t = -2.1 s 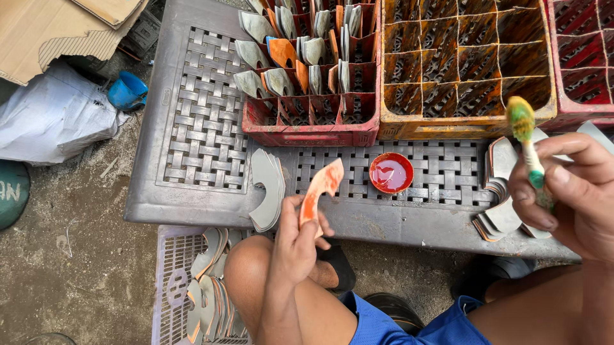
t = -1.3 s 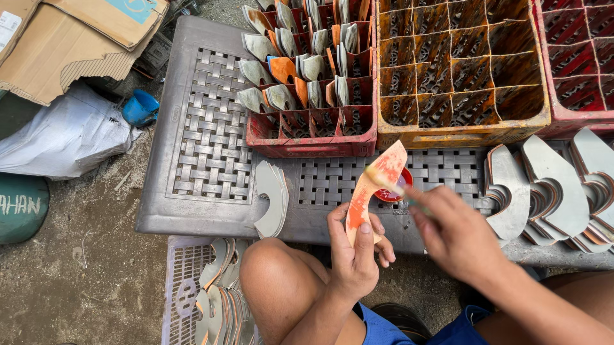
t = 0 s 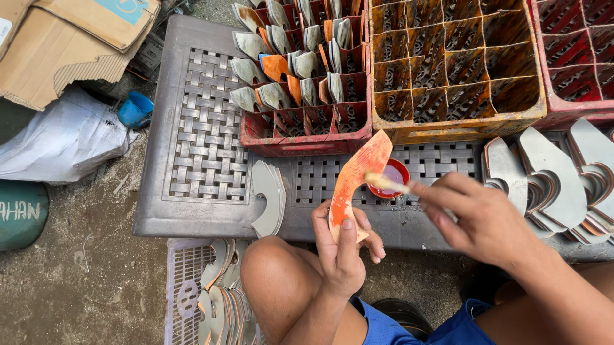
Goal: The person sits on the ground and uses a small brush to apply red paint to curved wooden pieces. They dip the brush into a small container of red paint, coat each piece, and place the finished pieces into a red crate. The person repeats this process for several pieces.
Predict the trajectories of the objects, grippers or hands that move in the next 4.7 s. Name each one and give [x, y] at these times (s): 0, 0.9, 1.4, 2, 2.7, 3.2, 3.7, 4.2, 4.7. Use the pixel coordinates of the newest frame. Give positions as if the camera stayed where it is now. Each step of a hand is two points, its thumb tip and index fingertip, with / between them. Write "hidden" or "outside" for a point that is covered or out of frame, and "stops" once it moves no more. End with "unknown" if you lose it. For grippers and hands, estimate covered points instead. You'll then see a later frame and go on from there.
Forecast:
curved orange-painted piece: [350, 179] [357, 185] [363, 193] [360, 187] [355, 188] [355, 186] [348, 182] [335, 181] [337, 181]
green and white toothbrush: [417, 194] [389, 216] [392, 229] [397, 218] [400, 194] [398, 190] [399, 190] [399, 184] [411, 165]
left hand: [346, 222]/[344, 203] [326, 234]/[350, 210] [316, 236]/[352, 217] [314, 230]/[352, 214] [316, 227]/[348, 217] [322, 222]/[346, 216] [317, 222]/[341, 216] [308, 219]/[333, 214] [311, 219]/[333, 215]
right hand: [435, 214]/[415, 187] [410, 234]/[386, 209] [415, 235]/[391, 212] [414, 227]/[395, 204] [406, 207]/[398, 183] [405, 210]/[400, 186] [412, 211]/[404, 184] [412, 204]/[402, 179] [418, 185]/[411, 161]

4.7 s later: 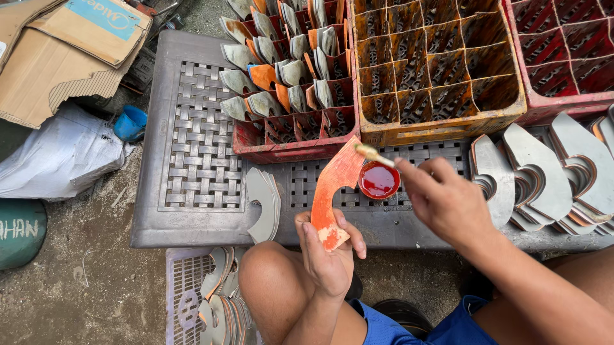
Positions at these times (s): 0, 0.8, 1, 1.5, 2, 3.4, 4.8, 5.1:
curved orange-painted piece: [328, 186] [384, 203] [383, 200] [386, 203] [379, 197] [388, 197] [375, 197] [385, 198]
green and white toothbrush: [400, 167] [431, 197] [420, 215] [440, 174] [400, 201] [458, 155] [402, 231] [470, 180]
left hand: [304, 224]/[325, 220] [372, 245]/[363, 215] [369, 244]/[359, 214] [367, 247]/[363, 217] [365, 241]/[356, 210] [368, 246]/[360, 213] [376, 242]/[322, 194] [378, 247]/[332, 192]
right hand: [408, 186]/[399, 163] [458, 219]/[431, 193] [448, 229]/[417, 209] [458, 191]/[445, 171] [417, 219]/[399, 196] [475, 174]/[462, 148] [436, 247]/[401, 224] [457, 216]/[444, 172]

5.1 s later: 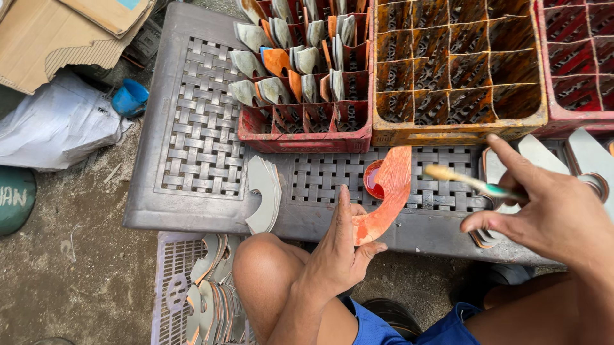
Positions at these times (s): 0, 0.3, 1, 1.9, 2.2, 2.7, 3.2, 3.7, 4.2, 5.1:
curved orange-painted piece: [394, 198] [407, 233] [404, 198] [329, 198] [331, 199] [362, 224] [379, 241] [371, 237] [368, 236] [379, 219]
green and white toothbrush: [483, 186] [426, 248] [462, 186] [420, 185] [409, 206] [496, 179] [421, 221] [431, 187] [426, 192] [463, 184]
left hand: [382, 247]/[341, 188] [393, 268]/[370, 191] [434, 253]/[402, 191] [354, 221]/[344, 198] [353, 223]/[345, 199] [363, 246]/[378, 225] [377, 271]/[400, 249] [377, 267]/[392, 242] [380, 270]/[392, 243] [382, 250]/[376, 226]
right hand: [465, 221]/[455, 176] [430, 257]/[391, 205] [412, 221]/[415, 173] [424, 199]/[428, 189] [411, 216]/[411, 203] [505, 189]/[488, 176] [433, 223]/[420, 203] [435, 209]/[430, 189] [431, 209]/[429, 191] [475, 200]/[467, 174]

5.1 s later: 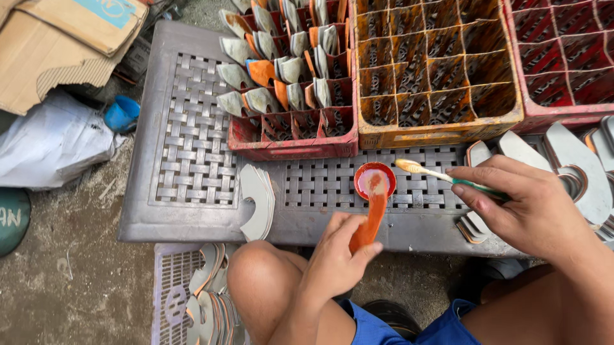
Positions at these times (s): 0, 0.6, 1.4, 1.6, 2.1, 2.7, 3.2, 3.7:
curved orange-painted piece: [372, 218] [370, 213] [368, 216] [363, 208] [362, 209] [369, 214] [365, 213] [367, 224]
green and white toothbrush: [452, 180] [435, 177] [424, 209] [438, 176] [414, 193] [428, 174] [417, 205] [420, 271]
left hand: [376, 249]/[369, 226] [354, 236]/[355, 209] [355, 237]/[354, 210] [350, 234]/[348, 205] [348, 235]/[346, 205] [349, 237]/[352, 209] [355, 236]/[351, 206] [368, 224]/[375, 219]
right hand: [463, 196]/[455, 171] [444, 197]/[440, 182] [434, 216]/[420, 196] [447, 192]/[443, 176] [426, 204]/[418, 186] [426, 189]/[427, 175] [421, 214]/[419, 198] [397, 279]/[372, 238]

